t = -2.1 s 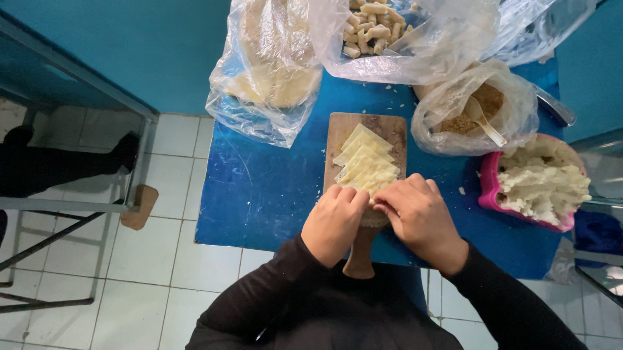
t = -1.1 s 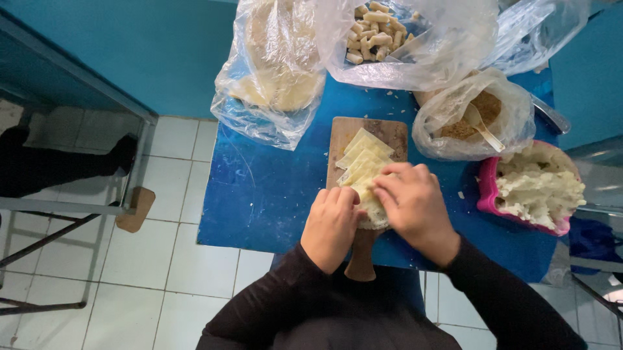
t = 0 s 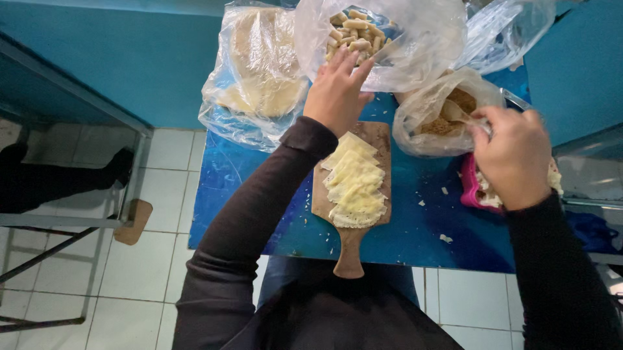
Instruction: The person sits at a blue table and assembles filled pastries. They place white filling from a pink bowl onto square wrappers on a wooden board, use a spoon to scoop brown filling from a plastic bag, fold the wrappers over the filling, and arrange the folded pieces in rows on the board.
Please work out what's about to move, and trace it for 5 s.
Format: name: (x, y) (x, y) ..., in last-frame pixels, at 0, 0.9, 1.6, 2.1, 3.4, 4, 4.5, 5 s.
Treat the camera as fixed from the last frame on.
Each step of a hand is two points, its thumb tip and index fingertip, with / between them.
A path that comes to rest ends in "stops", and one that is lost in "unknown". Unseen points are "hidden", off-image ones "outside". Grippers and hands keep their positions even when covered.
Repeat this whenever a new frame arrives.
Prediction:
white plastic spoon: (467, 118) (431, 180) (383, 210) (476, 135) (448, 134) stops
pale pastry wrapper roll: (354, 213) (354, 213) (364, 215) (368, 208) (366, 205) (364, 210) (367, 210) (365, 205)
left hand: (366, 89)/(372, 53) (345, 212)/(336, 207) (350, 212)/(345, 205) (360, 213)/(356, 196) (363, 229)/(368, 215) (360, 231)/(365, 218) (370, 222)/(363, 213) (358, 210)/(356, 205)
right hand: (471, 127)/(475, 121) (471, 175)/(457, 171) (411, 229)/(397, 218) (486, 151)/(485, 144) (387, 217)/(377, 198) (408, 214)/(390, 201) (378, 213)/(377, 206) (372, 209)/(377, 206)

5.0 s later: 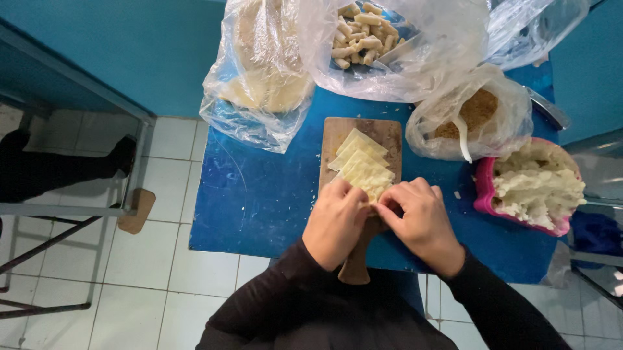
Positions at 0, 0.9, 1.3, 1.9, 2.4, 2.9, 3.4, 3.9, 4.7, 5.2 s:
white plastic spoon: (462, 135) (462, 135) (462, 135) (462, 135) (462, 135) (462, 135) (462, 135) (462, 135) (492, 115) (495, 119)
pale pastry wrapper roll: (373, 206) (372, 206) (370, 201) (370, 200) (367, 194) (368, 189) (366, 183) (385, 196) hidden hidden
left hand: (364, 210)/(362, 204) (356, 214)/(363, 207) (354, 207)/(360, 201) (355, 206)/(362, 196) (355, 201)/(360, 193) (354, 208)/(358, 196) (347, 226)/(357, 207) (378, 202)/(382, 185) (348, 162)/(342, 149) (350, 199)/(341, 190)
right hand: (378, 209)/(384, 205) (385, 210)/(376, 202) (377, 199)/(375, 195) (378, 198)/(375, 192) (373, 195)/(371, 190) (375, 192)/(369, 186) (382, 187)/(367, 173) (399, 187)/(395, 184) (500, 112)/(497, 112) (536, 110)/(523, 112)

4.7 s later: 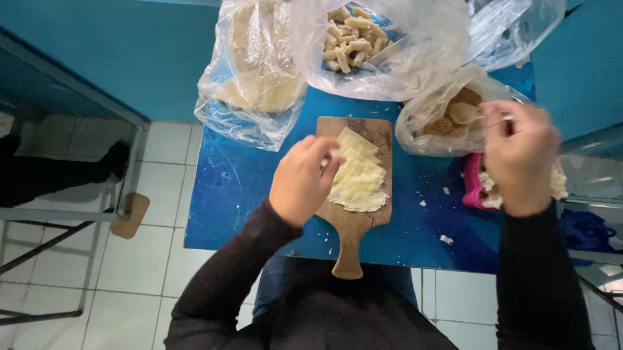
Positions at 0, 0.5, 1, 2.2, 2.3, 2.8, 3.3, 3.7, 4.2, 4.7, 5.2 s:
white plastic spoon: (478, 115) (481, 119) (426, 170) (391, 189) (391, 187) (473, 127) (459, 130) stops
left hand: (341, 161)/(335, 149) (343, 198)/(335, 190) (344, 198)/(334, 190) (348, 194)/(348, 172) (349, 193)/(348, 170) (360, 191)/(362, 162) (362, 200)/(362, 166) (361, 202)/(367, 186) (363, 214)/(361, 201) (355, 190)/(356, 182) (351, 195)/(356, 186)
right hand: (486, 112)/(483, 112) (520, 110)/(508, 112) (468, 169)/(453, 166) (417, 194)/(409, 189) (419, 192)/(410, 186) (488, 138)/(484, 130) (382, 201)/(388, 193) (388, 195)/(388, 188) (376, 203)/(376, 196) (371, 193)/(377, 186) (375, 192)/(370, 184)

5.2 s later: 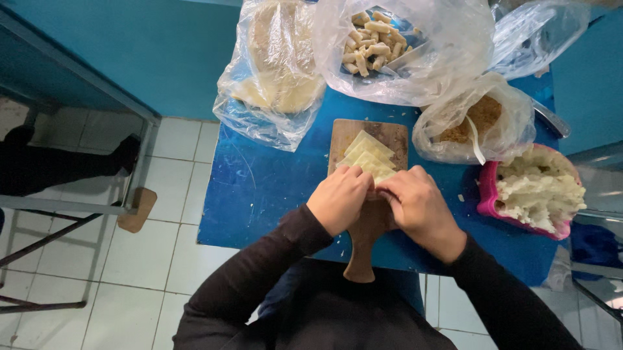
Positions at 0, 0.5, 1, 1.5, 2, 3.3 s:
white plastic spoon: (475, 137) (475, 137) (475, 137) (475, 137) (475, 137) (504, 128)
pale pastry wrapper roll: (376, 190) (378, 190) (374, 182) (370, 179) (385, 170) hidden
left hand: (360, 198)/(366, 190) (360, 195)/(366, 188) (362, 192)/(366, 182) (355, 192)/(366, 171) (360, 189)/(361, 166) (346, 190)/(339, 180)
right hand: (385, 196)/(380, 189) (386, 198)/(381, 189) (383, 190)/(381, 184) (388, 193)/(374, 175) (398, 166)/(395, 155) (546, 123)/(535, 122)

